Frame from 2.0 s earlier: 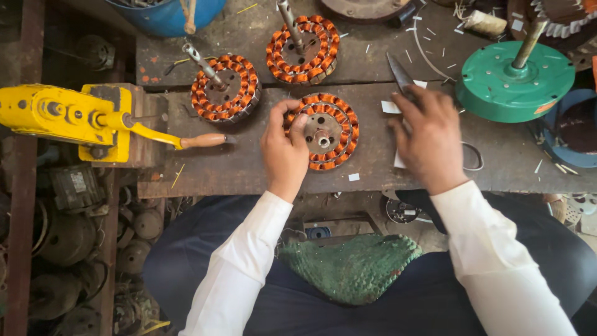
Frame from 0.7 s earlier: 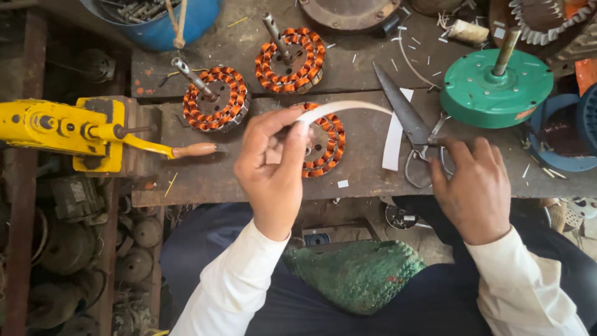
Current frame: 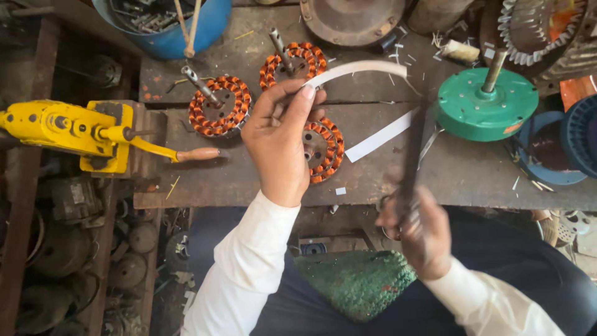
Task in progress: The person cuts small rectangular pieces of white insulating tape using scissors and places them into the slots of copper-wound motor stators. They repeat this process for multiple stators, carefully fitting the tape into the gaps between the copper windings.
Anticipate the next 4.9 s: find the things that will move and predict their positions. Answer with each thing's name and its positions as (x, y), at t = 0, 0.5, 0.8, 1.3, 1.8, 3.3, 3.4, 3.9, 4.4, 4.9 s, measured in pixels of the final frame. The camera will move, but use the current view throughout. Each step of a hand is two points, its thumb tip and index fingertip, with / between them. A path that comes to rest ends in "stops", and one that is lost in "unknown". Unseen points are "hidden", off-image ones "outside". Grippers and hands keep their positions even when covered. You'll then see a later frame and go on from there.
large metal scissors: (410, 177) (381, 182) (384, 182) (383, 184) (391, 186) (388, 183) (387, 183) (394, 173) (383, 183) (382, 179)
curved white insulating strip: (358, 66) (417, 106) (418, 108) (416, 115) (357, 161) stops
small white insulation piece: hidden hidden hidden hidden (373, 129) (367, 126) (367, 126) (355, 123) (367, 124) (366, 124)
left hand: (307, 92)/(303, 81) (361, 126)/(360, 114) (362, 127)/(363, 114) (361, 132)/(361, 119) (366, 136)/(364, 122) (365, 134)/(366, 118) (363, 134)/(364, 118) (353, 127)/(361, 110) (361, 131)/(361, 117) (358, 132)/(357, 116)
right hand: (419, 209)/(395, 175) (367, 240)/(365, 190) (368, 237)/(366, 190) (367, 237)/(367, 193) (371, 236)/(372, 198) (374, 232)/(372, 195) (374, 231)/(371, 195) (375, 229)/(375, 186) (368, 236)/(369, 190) (368, 235)/(368, 189)

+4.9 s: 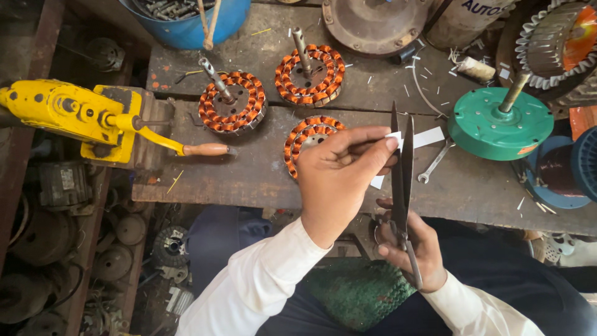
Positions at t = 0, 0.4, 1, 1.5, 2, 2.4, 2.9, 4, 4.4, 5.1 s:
large metal scissors: (402, 196) (399, 196) (397, 198) (417, 153) (392, 83) stops
small white insulation piece: (395, 139) (391, 137) (384, 138) (317, 109) (352, 129) (361, 120) (358, 108) (373, 115) (402, 106) (363, 123)
left hand: (386, 146)/(386, 130) (386, 145)/(386, 130) (376, 145)/(376, 128) (316, 113)/(314, 94) (343, 131)/(343, 119) (354, 115)/(357, 107) (350, 110)/(354, 100) (365, 112)/(364, 107) (362, 113)/(356, 100) (358, 121)/(360, 116)
right hand: (378, 250)/(381, 202) (380, 244)/(379, 204) (378, 239)/(381, 201) (415, 183)/(445, 162) (388, 161)/(398, 134) (366, 125)/(374, 107) (360, 110)/(371, 104) (375, 125)/(380, 116) (399, 115)/(407, 103) (370, 131)/(374, 121)

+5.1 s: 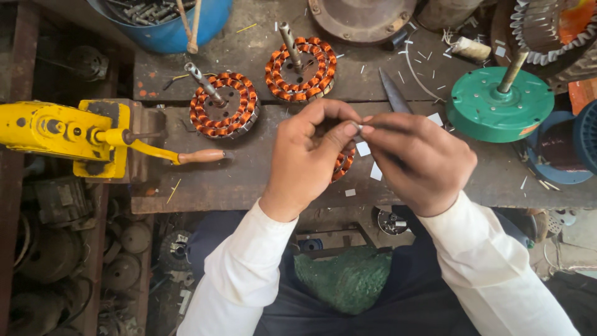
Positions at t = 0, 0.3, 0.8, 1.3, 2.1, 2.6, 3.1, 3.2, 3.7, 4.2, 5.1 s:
copper-wound stator with shaft: (338, 159) (338, 159) (338, 159) (337, 168) (350, 177) (351, 179) (349, 179) (350, 178) (350, 179) (353, 178) (365, 180)
small white insulation piece: (359, 128) (362, 130) (378, 117) (368, 139) (369, 184) (370, 187) (368, 188) (367, 187) (371, 185) (368, 185) (375, 187)
left hand: (353, 126)/(355, 120) (353, 122)/(348, 123) (317, 126)/(314, 113) (330, 157)/(320, 132) (360, 188)/(357, 163) (359, 190)/(356, 166) (358, 191)/(356, 166) (358, 189)/(356, 164) (359, 192)/(357, 166) (358, 191)/(357, 178) (366, 198)/(367, 187)
right hand: (366, 136)/(371, 127) (369, 133)/(375, 125) (379, 123)/(392, 114) (380, 142)/(381, 135) (375, 191)/(376, 187) (381, 195)/(378, 188) (374, 195)/(376, 191) (375, 198)/(373, 193) (377, 188)/(383, 186) (375, 191)/(377, 186) (382, 195)/(382, 188)

